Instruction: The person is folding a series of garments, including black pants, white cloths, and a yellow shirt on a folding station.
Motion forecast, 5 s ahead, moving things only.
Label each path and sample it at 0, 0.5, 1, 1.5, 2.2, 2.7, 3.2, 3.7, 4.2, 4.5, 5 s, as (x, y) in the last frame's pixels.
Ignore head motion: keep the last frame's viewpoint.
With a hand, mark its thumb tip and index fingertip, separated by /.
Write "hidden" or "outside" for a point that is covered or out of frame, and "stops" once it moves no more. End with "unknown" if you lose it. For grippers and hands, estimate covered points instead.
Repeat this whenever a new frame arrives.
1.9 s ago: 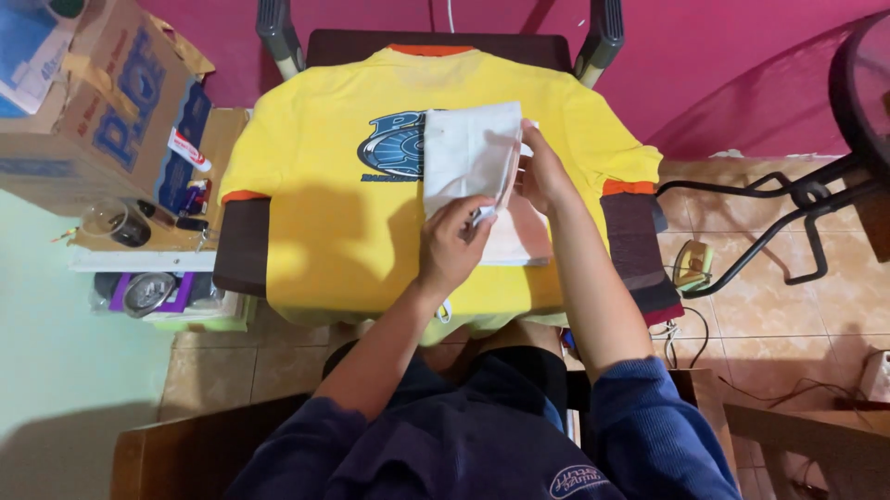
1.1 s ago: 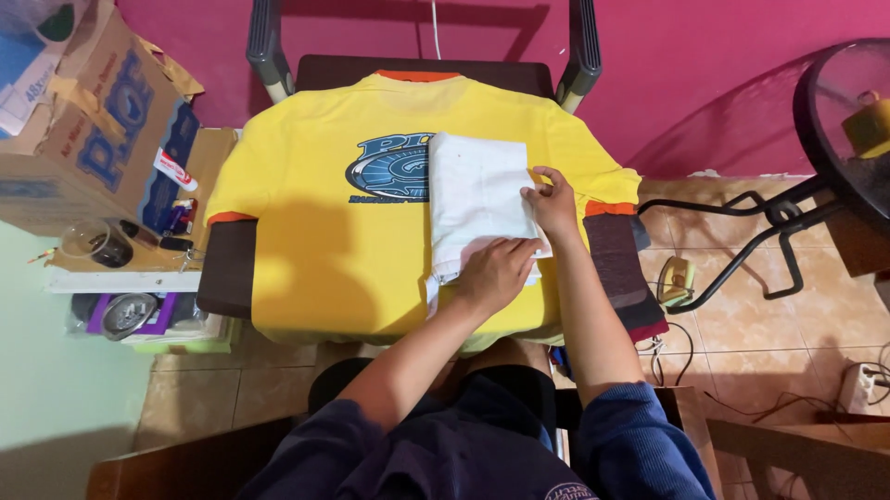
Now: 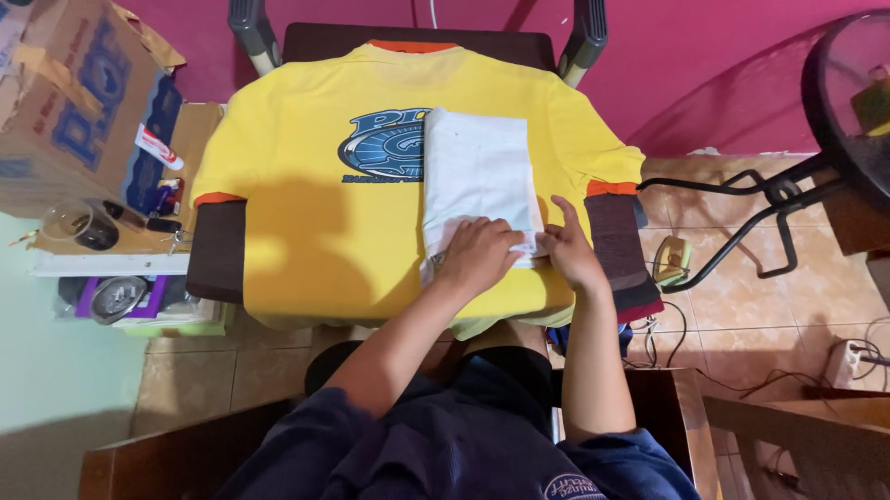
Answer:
left hand: (516, 254)/(521, 239) (528, 235)/(528, 224) (534, 247)/(530, 245) (505, 259)/(508, 231) (446, 264)/(441, 224) (453, 274)/(447, 233) (456, 194)/(423, 160) (425, 128)/(422, 130) (441, 109)/(435, 112) (443, 105)/(430, 103) (464, 223)/(439, 185)
right hand: (543, 233)/(556, 199) (531, 247)/(550, 205) (550, 246)/(546, 219) (538, 244)/(548, 229) (531, 222)/(539, 203) (531, 258)/(532, 241) (530, 247)/(536, 232) (527, 241)/(540, 230) (527, 239)/(537, 230) (527, 240)/(536, 229) (516, 255)/(521, 226)

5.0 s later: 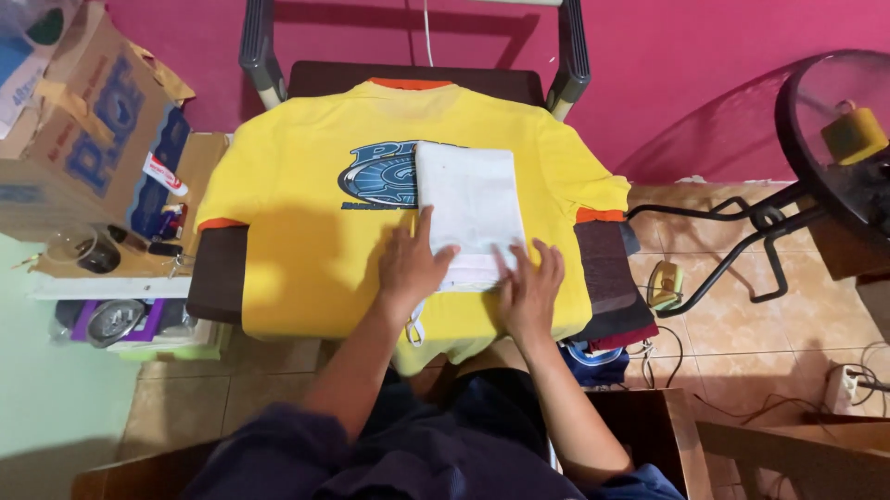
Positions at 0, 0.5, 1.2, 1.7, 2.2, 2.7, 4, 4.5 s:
white cloth with drawstring: (470, 215) (483, 201) (767, 335) (626, 286) stops
yellow shirt with blue logo: (396, 219) (396, 219) (396, 219) (396, 219) (396, 219) (416, 245) (427, 262) (428, 258)
left hand: (453, 244)/(430, 208) (433, 214)/(421, 186) (442, 264)/(424, 229) (387, 262)/(375, 215) (273, 297)/(265, 271) (301, 350)/(293, 340) (249, 383)/(238, 375) (289, 422)/(276, 398)
right hand: (504, 274)/(508, 247) (519, 233)/(523, 198) (801, 309)/(831, 305) (742, 307)/(775, 308) (626, 318)/(619, 319) (543, 332)/(555, 327) (610, 394)/(617, 392) (582, 399)/(582, 393)

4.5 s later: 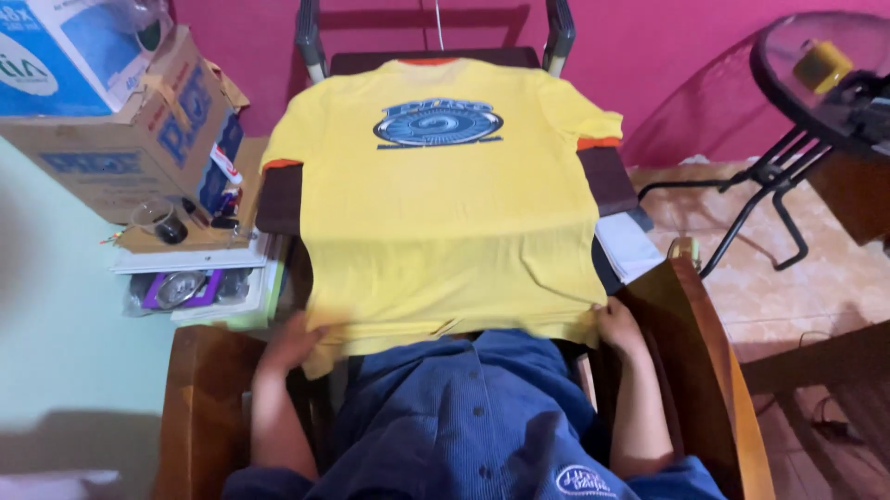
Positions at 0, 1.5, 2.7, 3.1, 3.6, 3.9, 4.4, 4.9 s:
yellow shirt with blue logo: (445, 194) (436, 183) (440, 170) (434, 160) (423, 134) (427, 132) (426, 136) (431, 155)
left hand: (330, 327)/(318, 315) (212, 284)/(225, 265) (289, 106)/(291, 116) (289, 99)/(272, 98) (293, 199)/(289, 200) (289, 199)/(287, 199) (281, 199)/(274, 202) (255, 136)/(254, 162)
right hand: (593, 304)/(593, 303) (718, 252)/(706, 238) (582, 107)/(582, 111) (575, 88)/(584, 89) (588, 184)/(586, 188) (588, 185)/(589, 189) (590, 178)/(594, 191) (603, 118)/(611, 137)

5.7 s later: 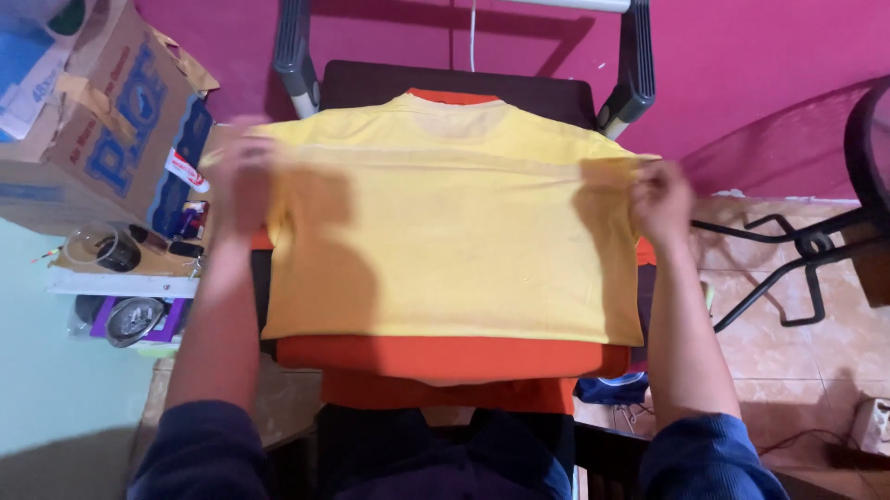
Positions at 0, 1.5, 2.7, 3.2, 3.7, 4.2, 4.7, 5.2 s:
yellow shirt with blue logo: (452, 226) (451, 231) (431, 230) (419, 228) (452, 232) (463, 226) (463, 228) (452, 225)
left hand: (267, 156)/(249, 130) (595, 234)/(581, 222) (434, 143)/(436, 132) (412, 147)/(389, 105) (512, 105)/(500, 106) (522, 105)/(515, 107) (529, 105)/(527, 108) (527, 93)/(529, 73)
right hand: (644, 191)/(648, 180) (594, 316)/(600, 323) (441, 340)/(436, 336) (428, 366)/(426, 356) (519, 344)/(521, 334) (529, 341)/(536, 344) (540, 325)/(537, 323) (531, 338)/(529, 319)

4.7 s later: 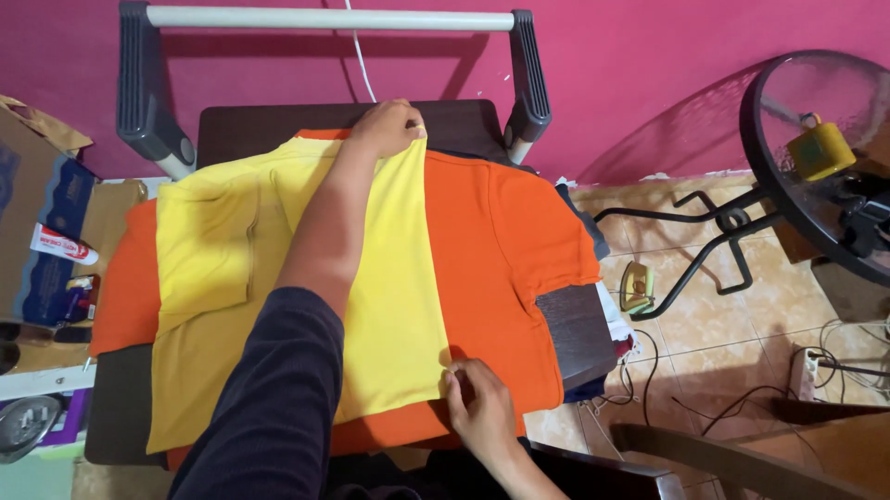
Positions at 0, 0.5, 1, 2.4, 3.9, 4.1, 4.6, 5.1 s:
yellow shirt with blue logo: (362, 278) (344, 279) (295, 288) (323, 266) (378, 263) stops
left hand: (419, 132)/(419, 134) (410, 123)/(409, 101) (193, 352)/(142, 337) (213, 423)/(218, 418) (297, 137)/(293, 129) stops
right hand: (450, 376)/(449, 373) (442, 392)/(438, 370) (403, 282)/(418, 247) (204, 171)/(184, 171) (425, 138)/(421, 126) (427, 136)/(427, 125) stops

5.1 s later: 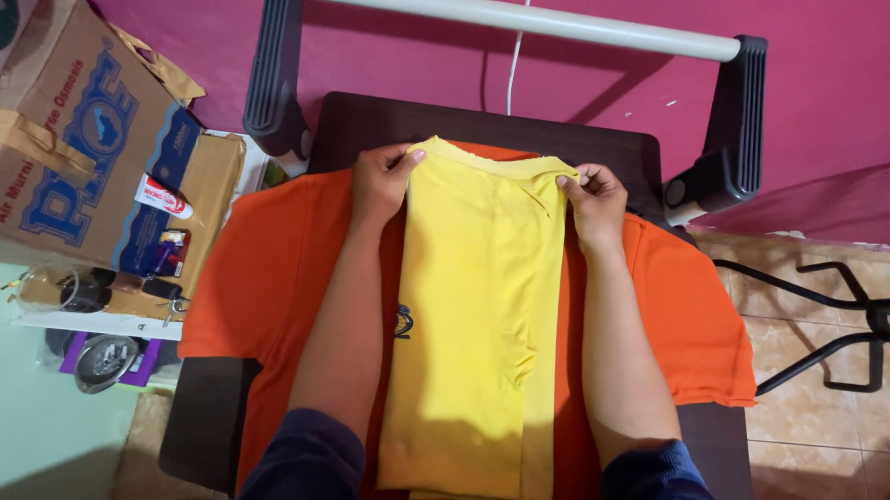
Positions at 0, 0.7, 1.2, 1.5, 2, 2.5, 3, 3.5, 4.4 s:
yellow shirt with blue logo: (476, 312) (479, 340) (470, 334) (467, 351) (458, 391) (467, 376) (464, 393) outside (487, 378)
left hand: (422, 155)/(421, 152) (372, 193)/(362, 146) outside/(419, 475) (408, 485)/(411, 483) outside/(372, 486) (357, 488)/(384, 474) outside outside (408, 321)/(417, 283)
right hand: (560, 176)/(574, 171) (580, 257)/(581, 246) outside/(497, 489) (517, 482)/(513, 471) outside/(542, 498) outside outside outside (591, 333)/(600, 311)

